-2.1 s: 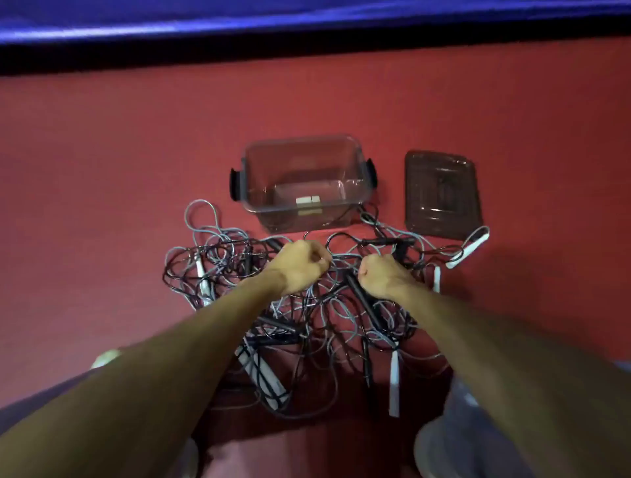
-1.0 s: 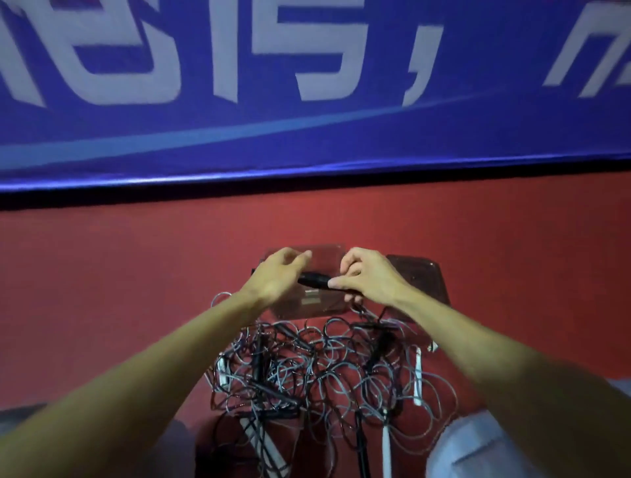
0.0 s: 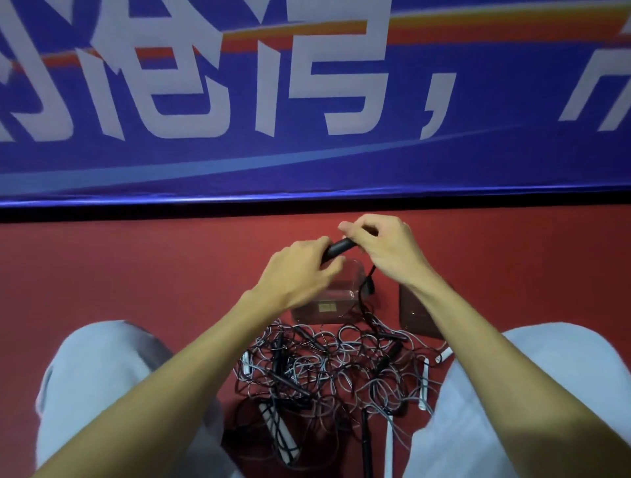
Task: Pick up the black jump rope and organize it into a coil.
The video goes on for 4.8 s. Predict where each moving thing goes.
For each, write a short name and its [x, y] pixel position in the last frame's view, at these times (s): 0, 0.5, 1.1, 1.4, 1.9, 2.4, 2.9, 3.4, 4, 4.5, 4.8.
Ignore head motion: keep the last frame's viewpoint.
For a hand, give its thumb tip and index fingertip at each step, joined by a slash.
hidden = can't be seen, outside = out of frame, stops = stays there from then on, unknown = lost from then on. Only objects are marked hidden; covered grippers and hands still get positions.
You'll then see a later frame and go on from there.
black jump rope: [337, 248] [275, 218] [279, 234] [310, 246] [293, 242] [247, 225] [254, 254] [315, 250] [258, 238] [276, 233] [310, 257]
left hand: [343, 252]/[328, 258] [299, 224]/[286, 242] [302, 231]/[310, 245] [334, 255]/[341, 256] [327, 248]/[324, 257] [277, 219]/[279, 228] [270, 227]/[279, 225] [333, 261]/[340, 267] [271, 200]/[278, 198] [301, 220]/[311, 222] [330, 270]/[341, 270]
right hand: [339, 220]/[346, 241] [309, 292]/[311, 283] [348, 237]/[346, 237] [357, 225]/[355, 225] [325, 255]/[339, 264] [359, 258]/[355, 263] [356, 234]/[350, 237] [380, 213]/[378, 210] [322, 279]/[311, 264] [348, 232]/[349, 223] [373, 191]/[377, 184]

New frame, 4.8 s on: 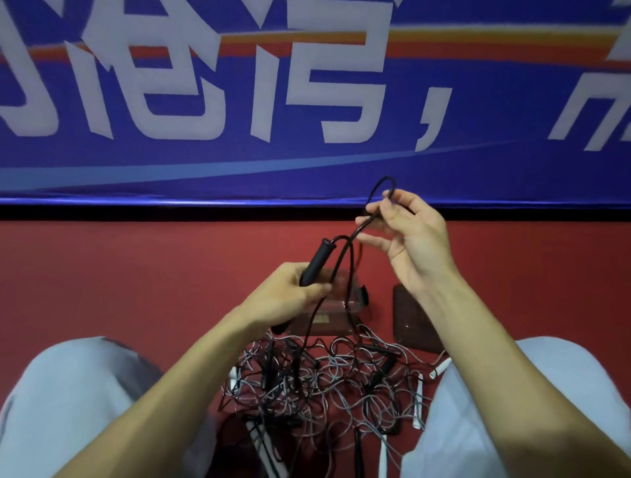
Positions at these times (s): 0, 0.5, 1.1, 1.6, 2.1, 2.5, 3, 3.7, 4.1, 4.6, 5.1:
black jump rope: [312, 271] [280, 254] [247, 241] [278, 252] [309, 268] [274, 262] [230, 245] [301, 265] [312, 271] [324, 271] [273, 260]
left hand: [331, 285]/[343, 284] [311, 245]/[317, 245] [252, 197]/[262, 191] [302, 256]/[313, 251] [333, 280]/[338, 278] [300, 232]/[303, 230] [238, 210]/[239, 208] [317, 278]/[327, 274] [339, 273]/[347, 261] [352, 279]/[361, 278] [287, 217]/[296, 218]
right hand: [380, 203]/[384, 196] [374, 213]/[373, 213] [294, 314]/[297, 314] [353, 222]/[345, 219] [387, 209]/[386, 211] [333, 269]/[319, 251] [305, 293]/[295, 300] [373, 218]/[366, 211] [392, 210]/[387, 203] [386, 211]/[380, 214] [331, 286]/[310, 272]

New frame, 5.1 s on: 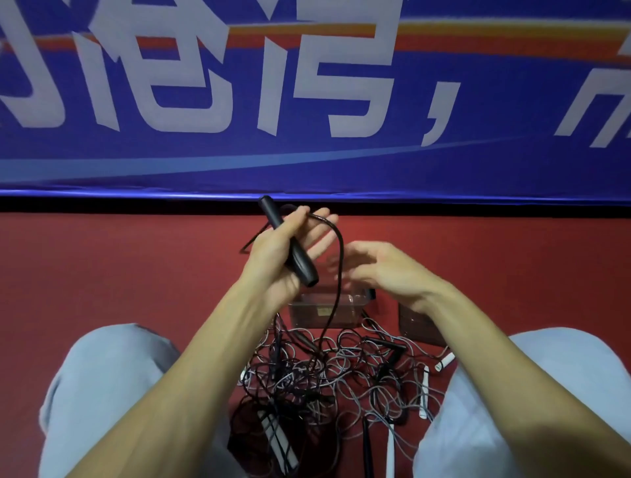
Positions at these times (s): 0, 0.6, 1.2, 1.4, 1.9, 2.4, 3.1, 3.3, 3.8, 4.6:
black jump rope: [295, 251] [291, 238] [332, 257] [312, 245] [284, 241] [303, 239] [318, 251] [303, 242] [282, 241] [342, 261]
left hand: [309, 209]/[318, 210] [316, 231]/[321, 219] [359, 260]/[365, 257] [342, 239]/[348, 235] [294, 198]/[297, 191] [329, 236]/[336, 223] [346, 248]/[349, 247] [331, 221]/[334, 219] [289, 194]/[296, 192] [370, 268]/[378, 259]
right hand: [349, 277]/[329, 264] [368, 226]/[363, 219] [412, 196]/[412, 199] [402, 200]/[398, 201] [325, 285]/[316, 277] [373, 225]/[369, 218] [413, 197]/[403, 203] [387, 220]/[381, 214] [333, 271]/[328, 274] [421, 194]/[411, 187]

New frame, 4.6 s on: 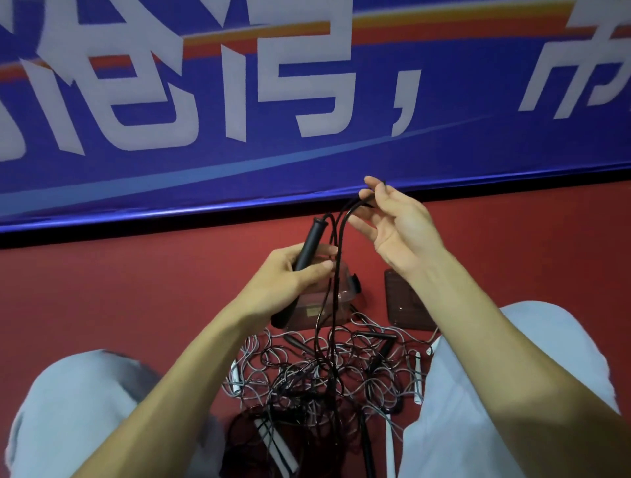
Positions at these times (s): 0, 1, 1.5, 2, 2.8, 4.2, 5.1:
black jump rope: [304, 261] [242, 252] [249, 257] [305, 273] [312, 267] [284, 230] [233, 221]
left hand: [332, 265]/[338, 255] [241, 208]/[254, 205] [240, 209]/[263, 213] [316, 248]/[330, 262] [311, 274]/[300, 271] [300, 242]/[290, 251] [257, 219]/[246, 226]
right hand: [373, 186]/[362, 180] [313, 302]/[301, 313] [318, 272]/[314, 276] [359, 208]/[351, 202] [319, 215]/[319, 255] [341, 190]/[326, 245] [319, 280]/[325, 284]

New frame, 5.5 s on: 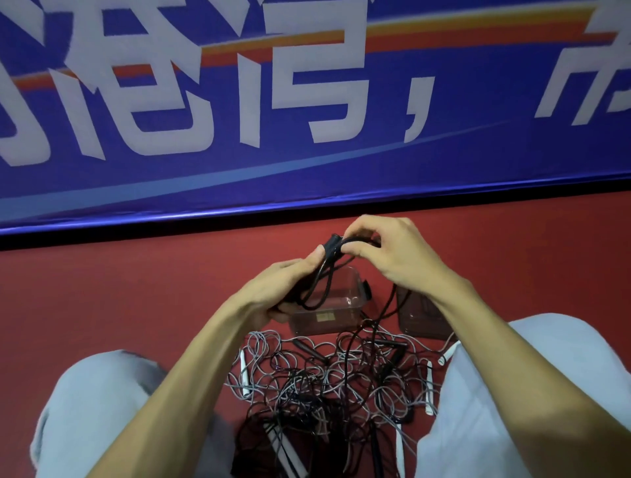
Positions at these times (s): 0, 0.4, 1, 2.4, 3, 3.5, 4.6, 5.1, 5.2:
black jump rope: [315, 272] [354, 309] [314, 251] [326, 294] [337, 270] [315, 249] [340, 303] stops
left hand: [327, 243]/[323, 280] [363, 324]/[345, 323] [290, 247]/[311, 233] [308, 260]/[302, 288] [324, 288]/[330, 246] [299, 242]/[310, 227] [323, 316]/[329, 295] [340, 319]/[334, 306] [357, 319]/[341, 300]
right hand: [341, 246]/[341, 242] [329, 282]/[341, 256] [339, 259]/[333, 268] [321, 274]/[332, 275] [340, 234]/[350, 262] [342, 235]/[337, 284] [335, 276]/[343, 280] [329, 281]/[348, 278] [329, 281]/[350, 277]

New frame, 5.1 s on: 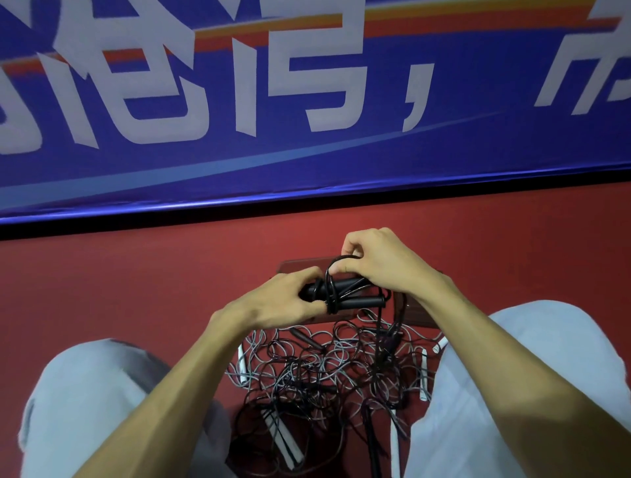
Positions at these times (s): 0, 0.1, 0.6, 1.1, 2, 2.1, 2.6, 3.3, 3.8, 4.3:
black jump rope: [337, 294] [338, 292] [335, 278] [318, 236] [306, 256] [305, 251] [276, 215] [330, 291] [326, 290] [321, 232]
left hand: [335, 306]/[330, 293] [352, 306]/[336, 288] [321, 292]/[327, 276] [307, 238]/[314, 229] [301, 265]/[291, 243] [298, 263]/[286, 239] [276, 217]/[264, 216] [305, 304]/[320, 274] [324, 299]/[318, 273] [303, 248]/[306, 231]
right hand: [324, 269]/[343, 266] [324, 269]/[346, 265] [348, 256]/[343, 254] [342, 293]/[350, 296] [331, 265]/[332, 260] [328, 264]/[333, 264] [327, 242]/[336, 246] [340, 237]/[334, 237] [340, 242]/[342, 241] [351, 223]/[355, 226]

